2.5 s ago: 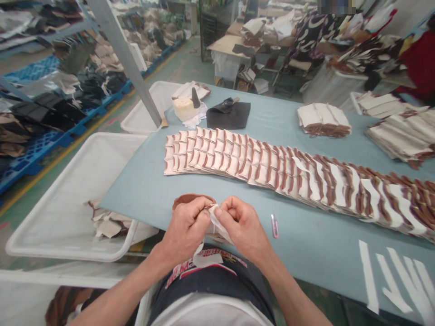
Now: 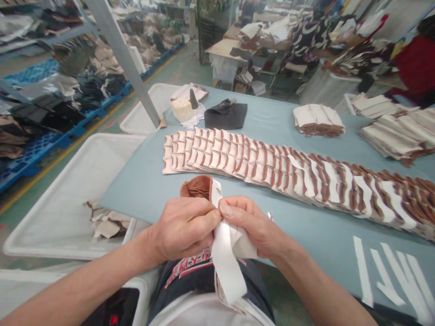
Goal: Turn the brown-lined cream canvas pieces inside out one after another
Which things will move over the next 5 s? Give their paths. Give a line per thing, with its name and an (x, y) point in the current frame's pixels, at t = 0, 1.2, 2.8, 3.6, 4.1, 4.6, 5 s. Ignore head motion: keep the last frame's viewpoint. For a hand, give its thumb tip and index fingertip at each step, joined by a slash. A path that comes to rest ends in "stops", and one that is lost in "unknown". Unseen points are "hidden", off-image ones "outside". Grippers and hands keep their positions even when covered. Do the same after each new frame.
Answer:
brown-lined cream canvas piece with white strap: (216, 222) (212, 222) (175, 220) (76, 160) (118, 162) stops
brown-lined cream canvas piece: (167, 155) (167, 155) (167, 155) (167, 155) (165, 154) (158, 179) (162, 204)
left hand: (210, 222)/(222, 221) (221, 231)/(198, 233) (122, 200)/(96, 226) (87, 141)/(83, 144) (171, 159)/(171, 160) (146, 166)/(156, 173) (149, 194)/(156, 207)
right hand: (219, 209)/(224, 226) (225, 223)/(221, 232) (206, 186)/(208, 187) (216, 216)/(219, 225) (216, 181)/(217, 185) (182, 201)/(184, 180) (182, 223)/(165, 217)

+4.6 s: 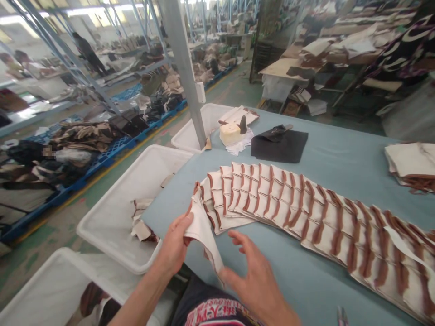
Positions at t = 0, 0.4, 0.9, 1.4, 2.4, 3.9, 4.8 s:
brown-lined cream canvas piece: (202, 228) (202, 263) (223, 289) outside outside outside outside
left hand: (195, 216)/(201, 218) (192, 255)/(196, 268) (194, 263)/(199, 270) outside outside outside outside
right hand: (223, 263)/(229, 231) (221, 300)/(203, 285) (241, 302)/(231, 306) outside outside outside outside

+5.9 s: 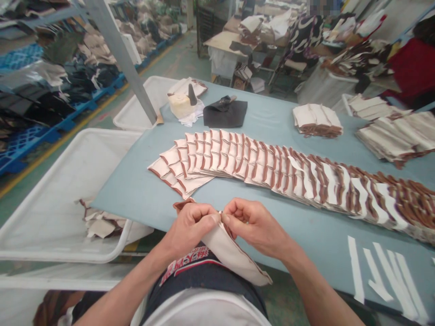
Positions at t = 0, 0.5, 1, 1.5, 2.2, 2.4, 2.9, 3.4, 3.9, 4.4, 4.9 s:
brown-lined cream canvas piece: (222, 241) (217, 236) (223, 240) (226, 241) (222, 238) (222, 234) (221, 229) (217, 221) (216, 224) (221, 218) (222, 212)
left hand: (218, 217)/(210, 233) (215, 218)/(208, 236) (215, 223)/(215, 234) (217, 223)/(214, 235) (219, 215)/(205, 230) (218, 211)/(209, 228) (216, 209)/(215, 227) (216, 206)/(214, 220) (215, 208)/(208, 222) (221, 197)/(214, 212) (219, 191)/(215, 208)
right hand: (222, 217)/(226, 225) (227, 228)/(220, 221) (227, 224)/(223, 229) (228, 217)/(228, 224) (221, 213)/(225, 221) (225, 213)/(225, 215) (233, 219)/(227, 224) (224, 220)/(228, 227) (214, 219)/(223, 226) (217, 213)/(228, 221) (222, 202)/(230, 216)

